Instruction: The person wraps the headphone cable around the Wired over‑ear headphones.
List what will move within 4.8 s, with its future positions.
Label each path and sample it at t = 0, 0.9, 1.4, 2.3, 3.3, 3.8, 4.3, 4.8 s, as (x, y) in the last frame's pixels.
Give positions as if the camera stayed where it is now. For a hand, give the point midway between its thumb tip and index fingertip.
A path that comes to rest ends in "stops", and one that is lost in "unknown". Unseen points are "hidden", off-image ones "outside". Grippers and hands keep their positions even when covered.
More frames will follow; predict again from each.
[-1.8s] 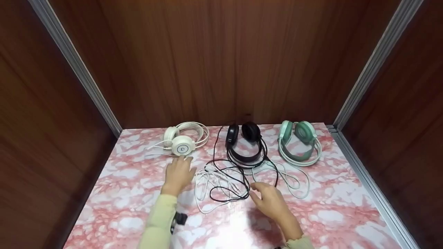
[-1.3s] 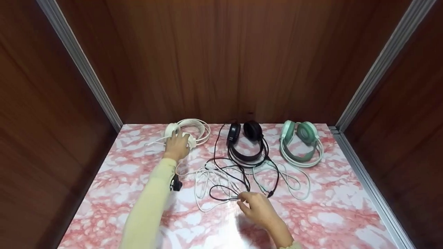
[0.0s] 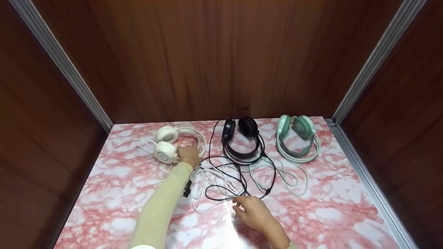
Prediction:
white wired over-ear headphones: (176, 144) (181, 153) (171, 166) (178, 165) (220, 175) (231, 172) (231, 161) (192, 145)
left hand: (201, 149) (202, 155) (191, 155) (168, 158) (186, 174) (198, 171) (198, 163) (170, 160)
right hand: (236, 202) (237, 211) (239, 213) (248, 209) (264, 169) unknown

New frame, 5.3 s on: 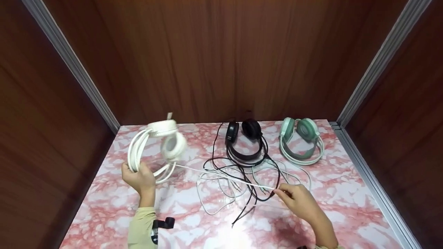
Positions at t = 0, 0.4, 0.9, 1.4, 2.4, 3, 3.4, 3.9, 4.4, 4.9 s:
white wired over-ear headphones: (159, 146) (157, 143) (188, 173) (210, 180) (184, 140) (174, 136) (174, 143) (188, 142) (189, 153) (206, 189)
left hand: (143, 162) (147, 156) (177, 159) (182, 166) (166, 157) (160, 157) (158, 160) (169, 147) (178, 145) (193, 165)
right hand: (277, 192) (287, 184) (300, 147) (278, 156) (269, 191) (266, 190) (272, 187) (270, 169) (271, 143) (271, 127)

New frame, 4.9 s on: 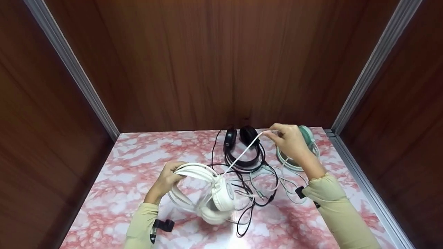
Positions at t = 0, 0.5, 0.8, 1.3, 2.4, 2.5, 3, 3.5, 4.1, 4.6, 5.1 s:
white wired over-ear headphones: (206, 193) (215, 149) (203, 141) (207, 139) (195, 161) (197, 171) (217, 172) (201, 144) (197, 145) (193, 148) (200, 158)
left hand: (193, 170) (189, 148) (184, 149) (184, 150) (184, 144) (191, 149) (191, 154) (180, 154) (175, 157) (172, 150) (186, 147)
right hand: (268, 133) (250, 157) (243, 174) (253, 178) (269, 152) (267, 146) (249, 150) (248, 176) (260, 181) (268, 182) (274, 171)

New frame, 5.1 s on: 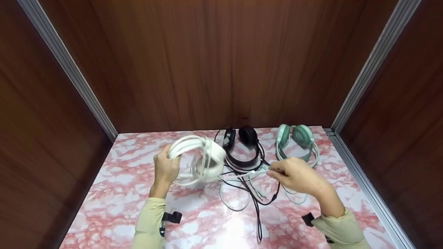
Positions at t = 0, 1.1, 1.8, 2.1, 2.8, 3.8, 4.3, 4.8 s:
white wired over-ear headphones: (197, 160) (225, 166) (223, 171) (229, 173) (224, 195) (190, 170) (171, 165) (170, 167)
left hand: (184, 149) (197, 157) (200, 181) (212, 188) (214, 186) (180, 168) (164, 161) (163, 164)
right hand: (273, 172) (243, 176) (241, 183) (250, 180) (244, 186) (247, 194) (255, 205) (255, 208)

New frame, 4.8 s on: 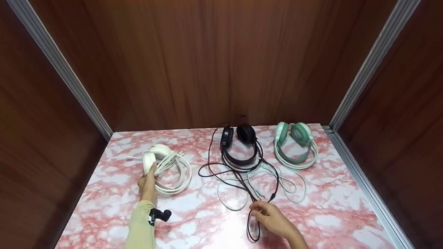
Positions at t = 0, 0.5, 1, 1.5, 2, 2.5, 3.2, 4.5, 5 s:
black wired over-ear headphones: (240, 146) (240, 146) (240, 146) (240, 146) (240, 146) (239, 150) (235, 145) (249, 177) (242, 177)
left hand: (159, 164) (155, 168) (157, 177) (202, 211) (214, 192) (220, 168) (221, 167) (210, 161) (213, 156)
right hand: (254, 208) (251, 211) (252, 212) (249, 222) (247, 178) (244, 162) (250, 130) (281, 157) (286, 164)

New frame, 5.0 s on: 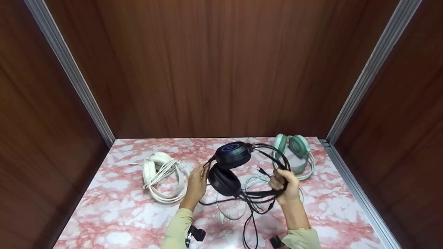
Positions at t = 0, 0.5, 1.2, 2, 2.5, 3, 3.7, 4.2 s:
black wired over-ear headphones: (246, 169) (239, 159) (259, 151) (258, 154) (256, 162) (250, 195) (253, 158) (292, 147)
left hand: (213, 163) (238, 167) (233, 196) (236, 198) (226, 174) (217, 152) (228, 179) (218, 196)
right hand: (285, 173) (273, 172) (288, 162) (284, 165) (284, 161) (278, 176) (288, 164) (318, 164)

